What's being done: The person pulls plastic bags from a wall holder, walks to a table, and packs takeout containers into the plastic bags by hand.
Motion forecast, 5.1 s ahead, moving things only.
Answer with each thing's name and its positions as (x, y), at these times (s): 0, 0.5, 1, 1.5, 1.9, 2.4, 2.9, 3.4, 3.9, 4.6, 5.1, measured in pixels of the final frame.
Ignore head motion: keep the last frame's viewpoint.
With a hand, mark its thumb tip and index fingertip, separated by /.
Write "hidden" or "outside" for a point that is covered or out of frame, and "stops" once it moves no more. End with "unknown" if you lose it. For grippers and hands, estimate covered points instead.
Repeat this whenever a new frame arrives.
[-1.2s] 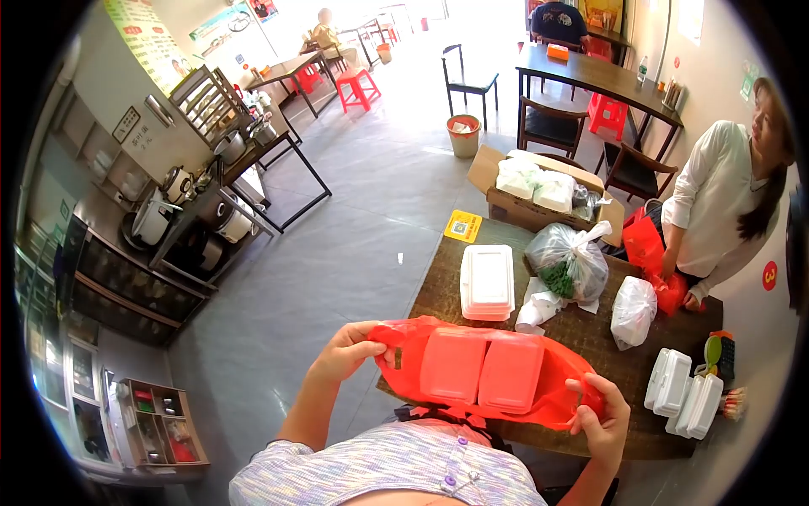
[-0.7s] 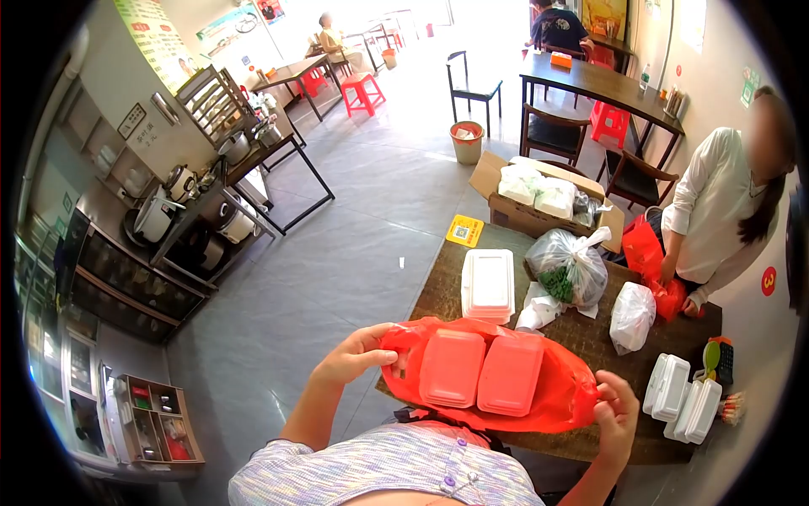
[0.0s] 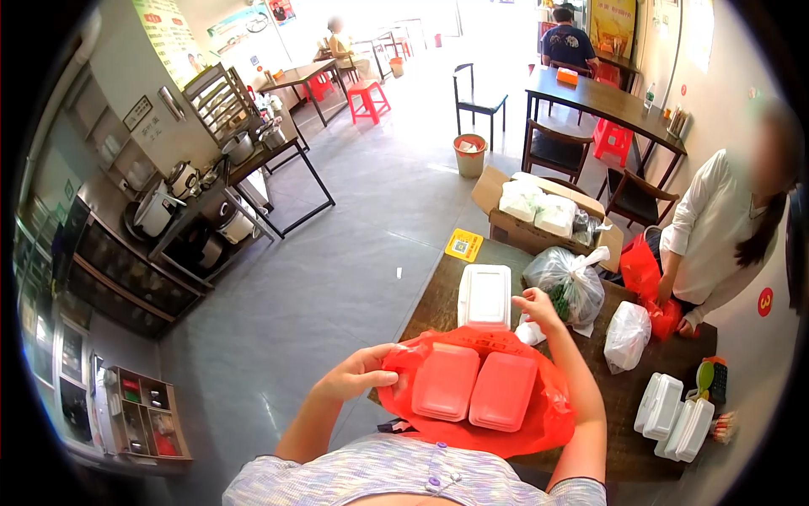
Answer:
red plastic bag: (478, 390) (470, 376) (471, 396) (471, 438) (426, 415) (414, 407) (467, 389) (465, 392) (468, 401) stops
white foam takeout container: (485, 295) (484, 291) (486, 291) (502, 422) (434, 432) (454, 393) (459, 390) (463, 387) (460, 392) (446, 385) (446, 385)
left hand: (395, 376)/(412, 358) (391, 376)/(408, 359) (401, 386)/(417, 357) (406, 391)/(417, 358) (388, 406)/(404, 368) (391, 405)/(406, 357) (406, 348)/(414, 346) (424, 361)/(440, 356) (385, 346)/(391, 336) outside/(567, 492) (457, 463)/(462, 450)
right hand: (514, 298)/(523, 294) (489, 297)/(497, 295) (500, 287)/(497, 286) (556, 336)/(531, 319) (479, 418)/(467, 414) (465, 376)/(467, 375) (469, 384)/(479, 377) (463, 386)/(479, 375) (467, 415)/(486, 396) (667, 430)/(661, 435) (670, 418)/(664, 418)

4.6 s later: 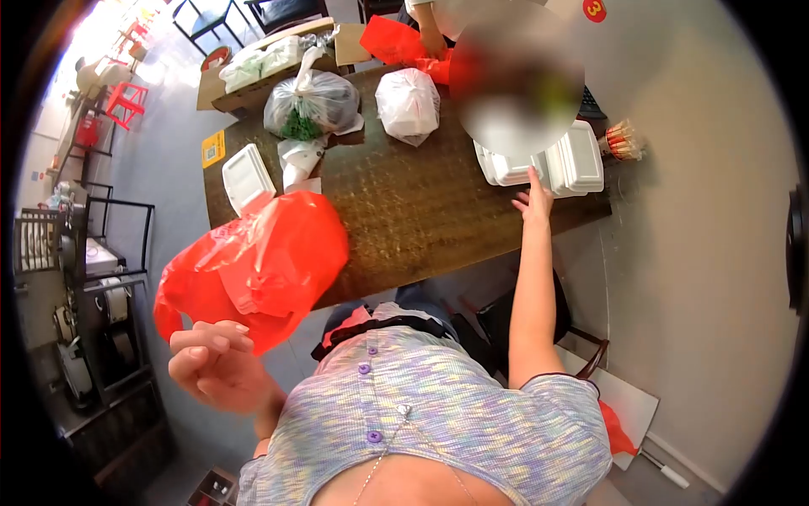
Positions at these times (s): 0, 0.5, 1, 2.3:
white foam takeout container: (516, 161) (508, 141) (416, 188) hidden
left hand: (194, 385)/(194, 342) (175, 351)/(176, 336) (147, 387)/(147, 375) outside
right hand: (528, 169)/(531, 178) (531, 156)/(527, 159) (438, 213)/(436, 198) outside

